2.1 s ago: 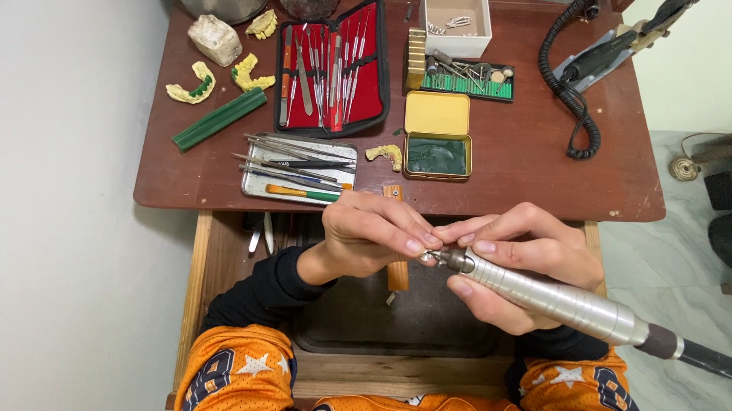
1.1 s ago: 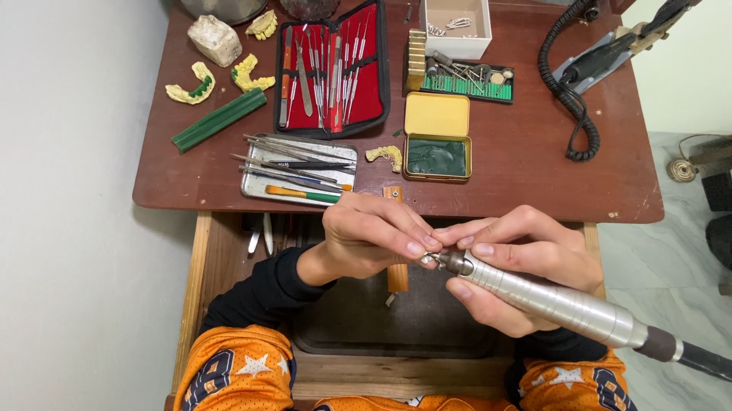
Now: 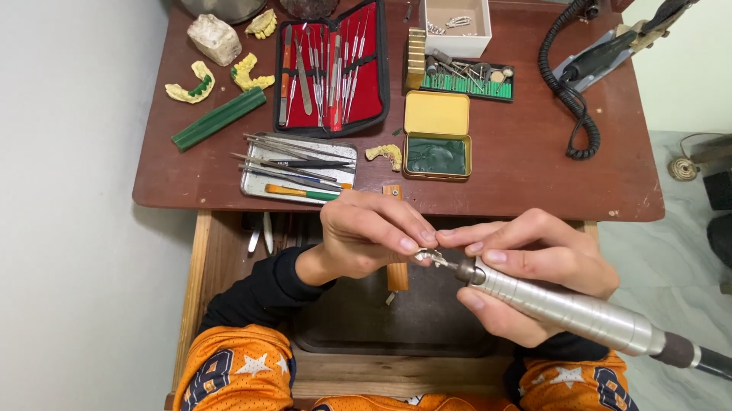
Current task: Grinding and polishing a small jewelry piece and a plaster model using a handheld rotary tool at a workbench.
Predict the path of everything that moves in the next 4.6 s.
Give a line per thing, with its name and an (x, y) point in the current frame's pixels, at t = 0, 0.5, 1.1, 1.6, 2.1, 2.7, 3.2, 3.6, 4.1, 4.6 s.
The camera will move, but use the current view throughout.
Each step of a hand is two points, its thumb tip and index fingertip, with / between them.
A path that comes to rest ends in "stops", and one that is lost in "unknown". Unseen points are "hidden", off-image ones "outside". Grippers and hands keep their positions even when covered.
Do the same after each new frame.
silver rotary tool handpiece: (566, 311) (553, 302) (553, 297) (556, 299) (558, 301) (558, 301) (561, 303) (560, 304) (561, 309) (553, 309)
left hand: (423, 265)/(414, 250) (421, 259)/(420, 253) (418, 257)/(421, 260) (417, 259)/(419, 264) (414, 260)/(419, 266) (410, 256)/(419, 268) (413, 260)/(418, 266) (411, 258)/(418, 267) (413, 262)/(417, 268) (423, 269)/(421, 269)
right hand: (467, 292)/(495, 257) (449, 281)/(481, 246) (454, 288)/(478, 251) (457, 289)/(481, 255) (461, 292)/(486, 258) (461, 291)/(483, 257) (461, 294)/(487, 260) (461, 294)/(487, 260) (462, 298)/(486, 262) (455, 292)/(481, 258)

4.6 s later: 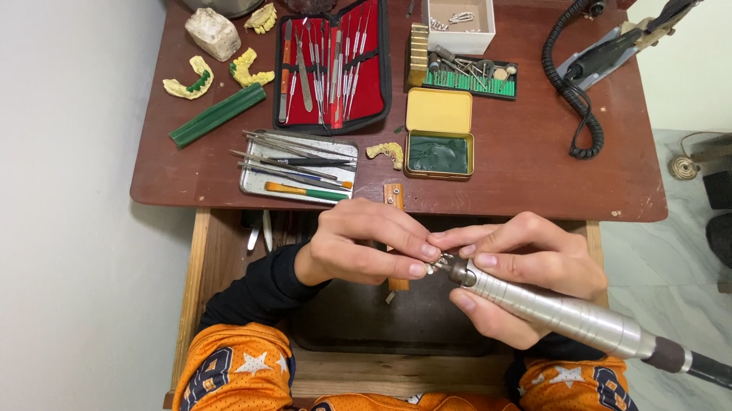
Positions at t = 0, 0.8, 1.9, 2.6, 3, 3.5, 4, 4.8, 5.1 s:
silver rotary tool handpiece: (558, 313) (559, 315) (558, 316) (584, 314) (576, 308) (580, 300) (569, 299) (557, 300) (557, 297)
small silver jewelry piece (teeth grill): (438, 263) (437, 262) (433, 263) (430, 260) (432, 240) (425, 225) (429, 235) (432, 245) (432, 248)
left hand: (426, 270)/(423, 270) (421, 273)/(423, 270) (412, 280)/(418, 271) (409, 280)/(412, 271) (415, 252)/(416, 256) (428, 246)/(404, 190) (435, 258)/(421, 230) (426, 256)/(425, 249) (423, 254)/(423, 253)
right hand: (457, 294)/(485, 261) (459, 296)/(488, 262) (458, 299)/(485, 265) (495, 303)/(516, 271) (485, 292)/(506, 263) (485, 282)/(515, 256) (471, 282)/(504, 251) (456, 277)/(487, 246) (456, 280)/(487, 246)

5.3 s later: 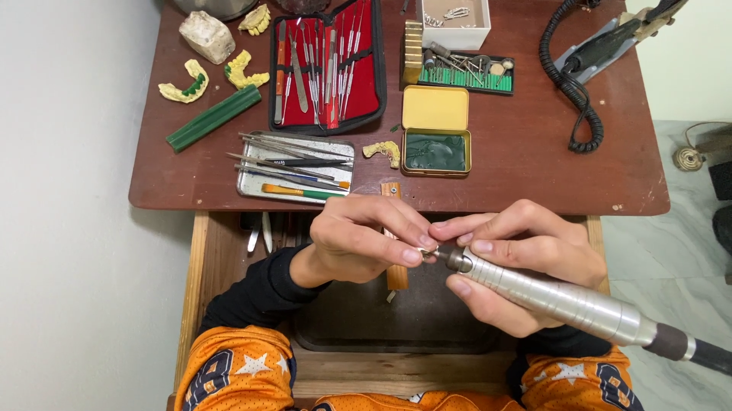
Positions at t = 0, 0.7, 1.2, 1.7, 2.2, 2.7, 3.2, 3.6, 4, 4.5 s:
silver rotary tool handpiece: (556, 298) (554, 304) (557, 300) (555, 297) (549, 299) (550, 295) (567, 289) (575, 299) (567, 304) (562, 301)
left hand: (416, 256)/(417, 258) (418, 260)/(416, 260) (418, 260)/(418, 260) (420, 257)/(417, 257) (415, 255)/(417, 254) (417, 256)/(417, 252) (420, 256)/(418, 252) (421, 258)/(402, 239) (418, 252)/(410, 247) (421, 261)/(416, 261)
right hand: (453, 280)/(481, 248) (453, 284)/(480, 253) (454, 282)/(481, 250) (455, 280)/(482, 248) (451, 279)/(476, 247) (451, 280)/(475, 245) (466, 278)/(492, 245) (477, 289)/(505, 258) (463, 287)/(495, 251) (457, 279)/(488, 247)

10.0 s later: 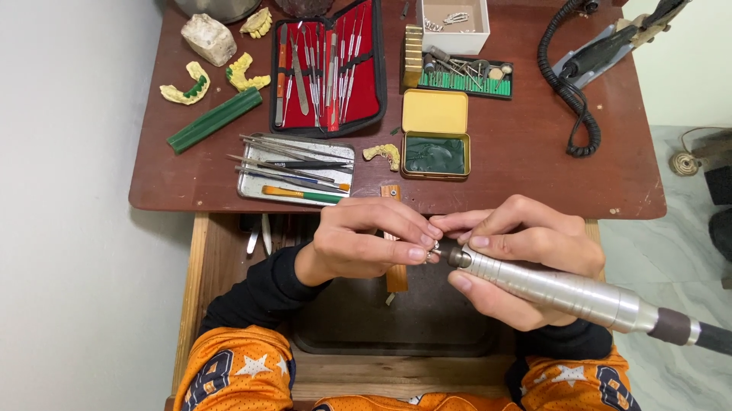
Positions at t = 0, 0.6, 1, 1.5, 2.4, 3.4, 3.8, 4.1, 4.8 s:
silver rotary tool handpiece: (556, 289) (556, 291) (555, 292) (560, 294) (557, 291) (573, 291) (565, 289) (556, 289) (555, 286)
right hand: (454, 279)/(477, 249) (452, 281)/(476, 250) (452, 279)/(477, 252) (457, 281)/(479, 250) (454, 279)/(477, 249) (472, 283)/(495, 251) (463, 283)/(487, 251) (453, 281)/(477, 248) (457, 284)/(478, 250)

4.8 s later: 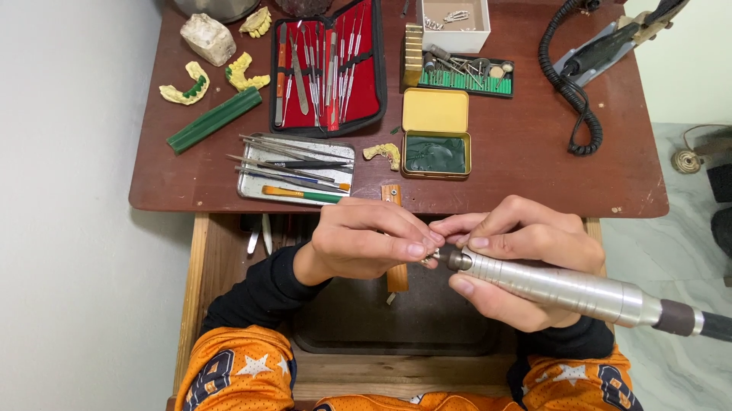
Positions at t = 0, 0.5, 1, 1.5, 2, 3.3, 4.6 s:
silver rotary tool handpiece: (556, 287) (555, 283) (568, 284) (577, 291) (562, 299) (562, 297) (577, 297)
small silver jewelry piece (teeth grill): (431, 255) (431, 254) (429, 255) (424, 259) (424, 257) (425, 257) (415, 234)
left hand: (426, 258)/(422, 252) (425, 258)/(424, 249) (424, 258)/(423, 249) (429, 271)/(414, 246) (428, 271)/(416, 246) (427, 269)/(415, 247) (407, 274)/(412, 222)
right hand: (458, 284)/(478, 250) (458, 278)/(479, 247) (470, 280)/(490, 248) (484, 288)/(501, 256) (459, 294)/(486, 253) (462, 293)/(487, 255) (474, 288)/(501, 252)

